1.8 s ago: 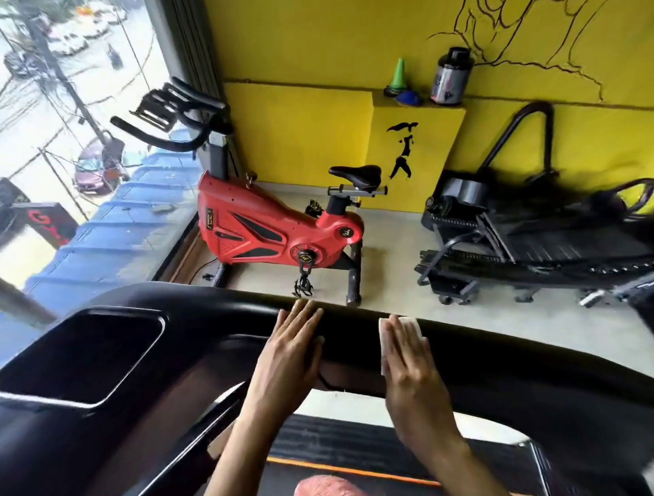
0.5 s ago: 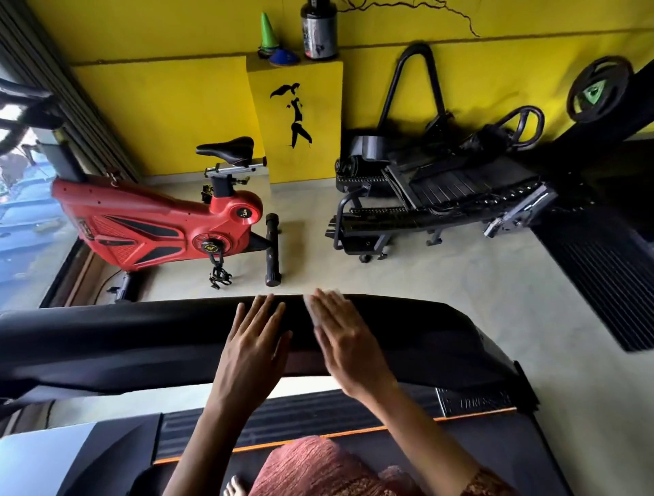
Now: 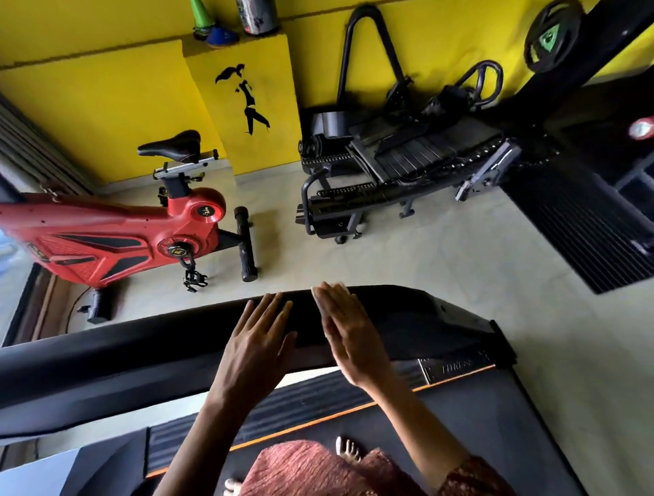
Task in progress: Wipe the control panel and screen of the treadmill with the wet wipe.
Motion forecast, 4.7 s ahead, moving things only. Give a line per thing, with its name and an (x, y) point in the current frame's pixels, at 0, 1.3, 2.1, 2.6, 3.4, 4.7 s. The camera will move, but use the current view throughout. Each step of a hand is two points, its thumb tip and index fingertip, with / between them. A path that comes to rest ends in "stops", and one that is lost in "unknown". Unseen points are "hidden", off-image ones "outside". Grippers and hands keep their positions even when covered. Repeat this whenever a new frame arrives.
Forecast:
white wet wipe: (326, 296) hidden (393, 295) (329, 309) (370, 319) (401, 314)
left hand: (292, 330)/(286, 305) (391, 313)/(379, 288) (350, 322)/(349, 299) (285, 349)/(278, 315) (321, 345)/(307, 325) (367, 341)/(368, 328)
right hand: (325, 312)/(319, 287) (440, 304)/(435, 299) (377, 304)/(373, 286) (327, 322)/(321, 295) (359, 333)/(362, 310) (400, 331)/(407, 308)

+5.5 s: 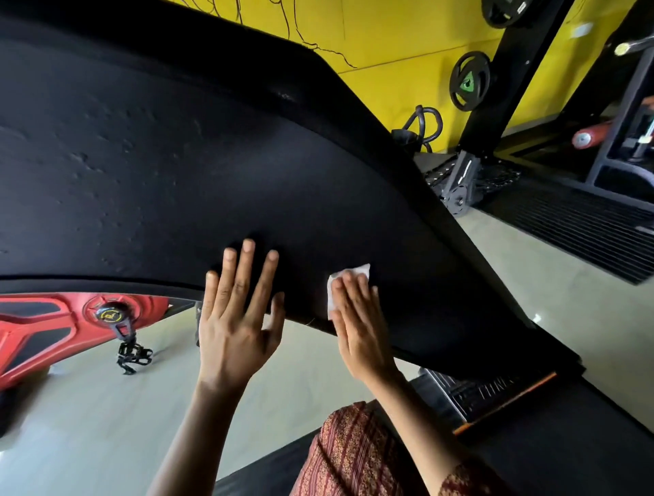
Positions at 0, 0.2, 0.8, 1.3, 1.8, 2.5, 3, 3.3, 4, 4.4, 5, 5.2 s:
white wet wipe: (347, 283) (358, 227) (294, 242) (286, 206) (339, 174) (352, 188) (310, 161) (309, 149) (137, 179) (98, 162) outside outside
left hand: (272, 286)/(263, 248) (265, 295)/(251, 259) (214, 300)/(183, 269) (209, 297)/(175, 266) (222, 260)/(190, 219) (249, 238)/(226, 194) (221, 232)/(196, 188) (155, 237)/(107, 188) (120, 281)/(70, 243) (92, 294)/(29, 260) outside outside
right hand: (341, 294)/(347, 259) (329, 260)/(335, 224) (299, 265)/(289, 234) (279, 237)/(275, 200) (316, 213)/(324, 171) (331, 215)/(347, 177) (279, 198)/(293, 150) (289, 186)/(302, 138) (177, 240)/(128, 197) (124, 226)/(63, 180) (1, 228)/outside (1, 235)/outside

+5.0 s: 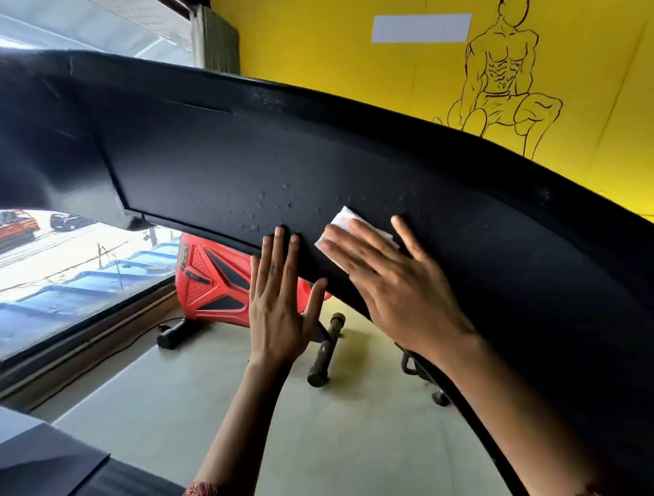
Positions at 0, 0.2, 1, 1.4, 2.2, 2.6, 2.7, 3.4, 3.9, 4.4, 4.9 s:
white wet wipe: (350, 231) (382, 223) (411, 181) (502, 202) (384, 116) (340, 115) (295, 97) (217, 107) (289, 150) (319, 170) (273, 233)
left hand: (319, 275)/(289, 236) (320, 276)/(290, 237) (348, 250)/(322, 209) (346, 223)/(318, 175) (314, 154)/(284, 107) (222, 163)/(194, 118) (213, 167)/(186, 122) (206, 182)/(182, 137) (232, 237)/(211, 188) (254, 253)/(234, 207) (222, 249)/(198, 214)
right hand: (368, 264)/(342, 224) (366, 268)/(354, 225) (409, 219)/(403, 173) (477, 234)/(499, 187) (375, 157)/(360, 102) (336, 159)/(321, 103) (306, 145)/(290, 95) (226, 146)/(208, 107) (286, 190)/(277, 143) (311, 225)/(293, 179) (291, 275)/(262, 237)

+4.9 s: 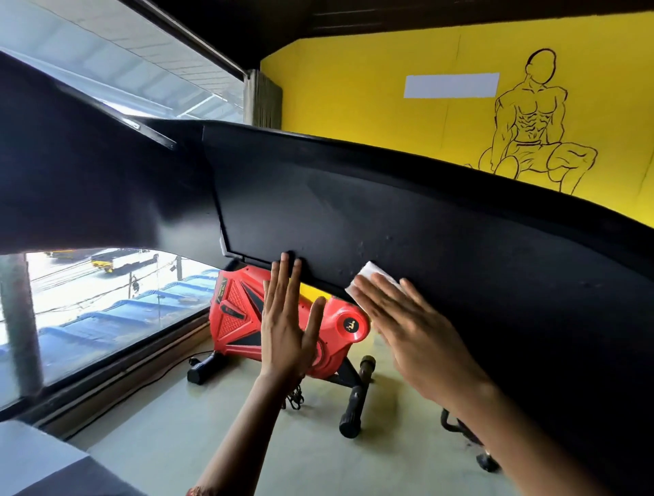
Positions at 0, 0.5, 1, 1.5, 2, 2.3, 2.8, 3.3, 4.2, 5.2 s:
white wet wipe: (370, 280) (319, 257) (272, 233) (386, 201) (343, 228) (331, 146) (226, 134) (216, 148) (309, 185) (429, 254)
left hand: (319, 293)/(295, 258) (274, 268)/(249, 237) (265, 263)/(241, 230) (294, 244)/(270, 207) (285, 238)/(270, 201) (255, 184)/(236, 146) (176, 159)/(155, 133) (175, 161)/(157, 134) (263, 243)/(241, 208) (387, 280)/(362, 236)
right hand: (388, 322)/(359, 284) (342, 289)/(306, 257) (287, 264)/(263, 239) (386, 243)/(361, 195) (370, 243)/(342, 227) (322, 176)/(321, 143) (232, 163)/(218, 133) (230, 194)/(222, 177) (325, 221)/(303, 186) (447, 298)/(422, 253)

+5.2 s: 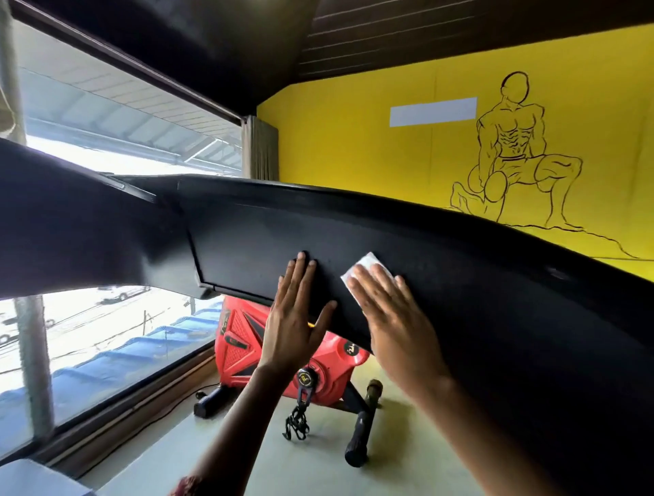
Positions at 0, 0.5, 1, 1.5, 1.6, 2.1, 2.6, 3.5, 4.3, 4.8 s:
white wet wipe: (365, 273) (359, 271) (359, 251) (292, 260) (266, 251) (232, 230) (125, 92) outside (48, 162) (54, 164)
left hand: (332, 299)/(311, 261) (339, 296)/(315, 264) (305, 301)/(279, 258) (261, 293)/(231, 266) (260, 294)/(232, 268) (206, 227)/(189, 228) (46, 69)/(29, 56) outside outside outside
right hand: (382, 311)/(359, 273) (373, 304)/(357, 263) (357, 290)/(349, 251) (298, 290)/(284, 255) (276, 278)/(262, 251) (239, 230)/(226, 237) (130, 86)/(119, 101) outside (37, 146)/(36, 170) (68, 170)/(48, 159)

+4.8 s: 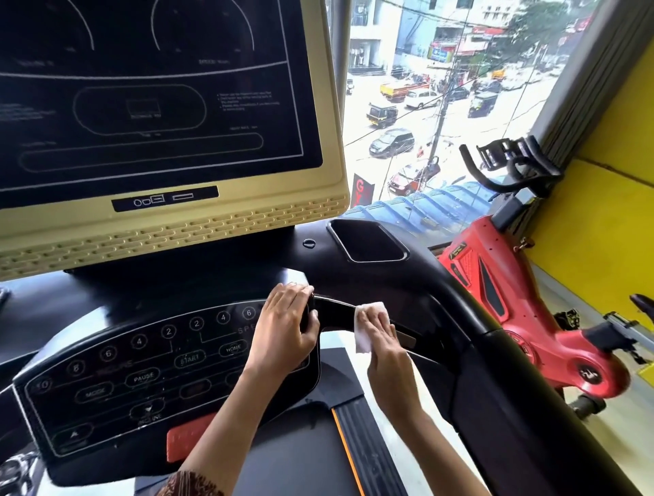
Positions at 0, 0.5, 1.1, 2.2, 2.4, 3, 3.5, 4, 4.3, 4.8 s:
white wet wipe: (369, 323) (374, 320) (400, 336) (424, 359) (393, 335) (389, 332) (391, 333) (341, 313) (337, 310) (345, 308)
left hand: (311, 310)/(306, 293) (311, 310)/(306, 292) (311, 310)/(305, 292) (339, 326)/(335, 300) (344, 322)/(337, 302) (344, 323)/(336, 304) (324, 319)/(319, 291) (306, 317)/(298, 292) stops
right hand: (377, 340)/(366, 309) (370, 329)/(364, 311) (404, 328)/(401, 317) (441, 380)/(432, 340) (403, 347)/(399, 317) (395, 343)/(393, 317) (395, 341)/(393, 316) (352, 318)/(346, 288) (334, 300)/(333, 292) (350, 313)/(344, 298)

